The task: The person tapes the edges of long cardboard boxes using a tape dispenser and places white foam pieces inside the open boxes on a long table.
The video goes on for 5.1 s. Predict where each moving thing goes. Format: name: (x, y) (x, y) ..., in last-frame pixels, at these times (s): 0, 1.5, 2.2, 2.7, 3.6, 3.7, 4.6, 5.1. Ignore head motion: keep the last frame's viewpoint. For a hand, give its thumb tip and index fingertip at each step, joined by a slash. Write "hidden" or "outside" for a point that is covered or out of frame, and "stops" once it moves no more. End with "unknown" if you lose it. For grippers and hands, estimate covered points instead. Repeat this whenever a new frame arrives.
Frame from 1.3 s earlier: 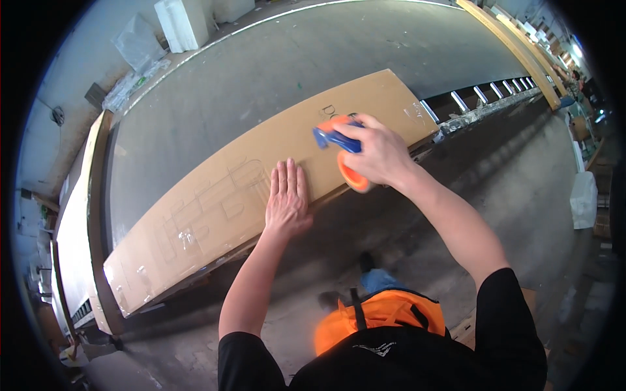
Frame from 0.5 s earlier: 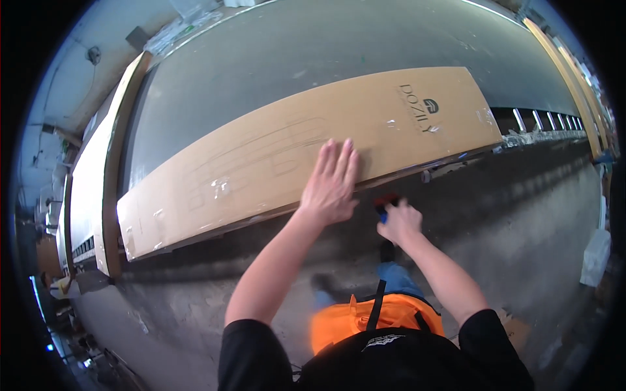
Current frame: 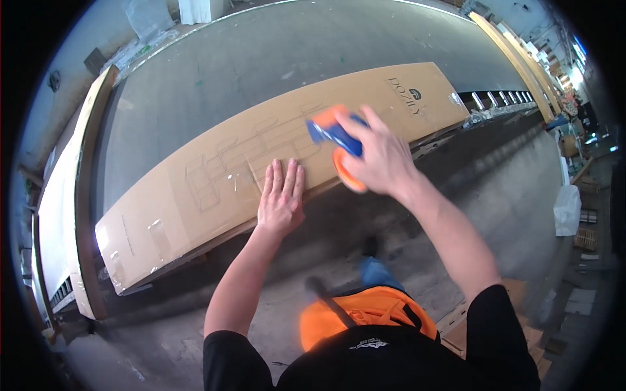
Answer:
orange and blue tape dispenser: (339, 147) (369, 206) (396, 239) (451, 142) (204, 114) (201, 113) (432, 211) (480, 266)
long Dozily cardboard box: (274, 156) (274, 156) (274, 156) (266, 161) (219, 114) (216, 114) (184, 97) (242, 39)
left hand: (296, 198)/(299, 168) (320, 189)/(299, 150) (353, 176)/(337, 141) (207, 229)/(192, 264) (119, 276)/(117, 300) (116, 278)/(119, 304) (181, 264)/(180, 287) (392, 181)/(367, 170)
right hand: (350, 153)/(345, 117) (372, 208)/(371, 189) (402, 244)/(397, 213) (459, 150)/(451, 133) (212, 112)/(214, 103) (208, 113)/(209, 104) (443, 217)/(430, 193) (482, 268)/(480, 262)

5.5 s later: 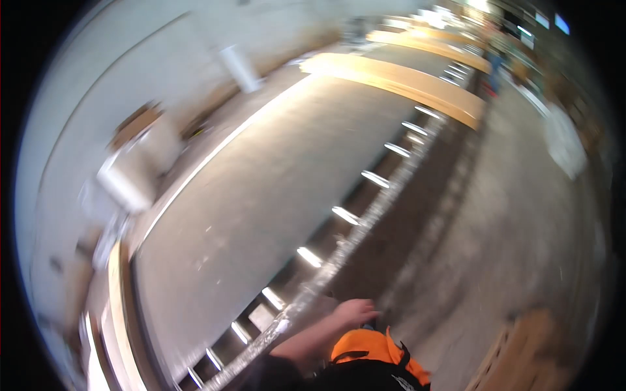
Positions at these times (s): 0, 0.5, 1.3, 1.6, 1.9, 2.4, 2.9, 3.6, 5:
orange and blue tape dispenser: hidden hidden (512, 293) (529, 256) (539, 224) (547, 183) (546, 149) (541, 118) (542, 108)
left hand: (380, 317)/(372, 312) (433, 253)/(425, 250) (517, 167)/(515, 165) (508, 124)/(505, 121) (476, 136)/(467, 132) (494, 128)/(490, 131) (532, 109)/(529, 111) (511, 94)/(508, 95) (526, 73)/(525, 74)
right hand: outside (502, 276)/(496, 284) (513, 290)/(516, 291) (507, 270)/(505, 277) (527, 229)/(525, 235) (546, 180)/(549, 183) (542, 179)/(540, 185) (540, 116)/(544, 120) (542, 107)/(544, 110)

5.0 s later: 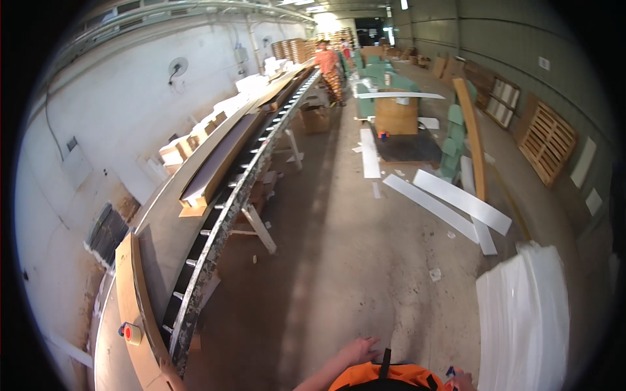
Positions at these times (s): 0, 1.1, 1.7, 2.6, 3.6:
orange and blue tape dispenser: (451, 376) (319, 183) (263, 134) (246, 135) (265, 136)
long cardboard box with lid flap: (219, 161) (219, 161) (219, 161) (225, 155) (231, 167)
left hand: (381, 353)/(378, 340) (278, 194)/(273, 195) (231, 168)/(221, 162) (236, 167)/(235, 171) (234, 193)/(231, 199)
right hand: (447, 385)/(457, 375) (322, 182)/(321, 185) (264, 133)/(263, 137) (247, 135)/(248, 137) (268, 136)/(267, 133)

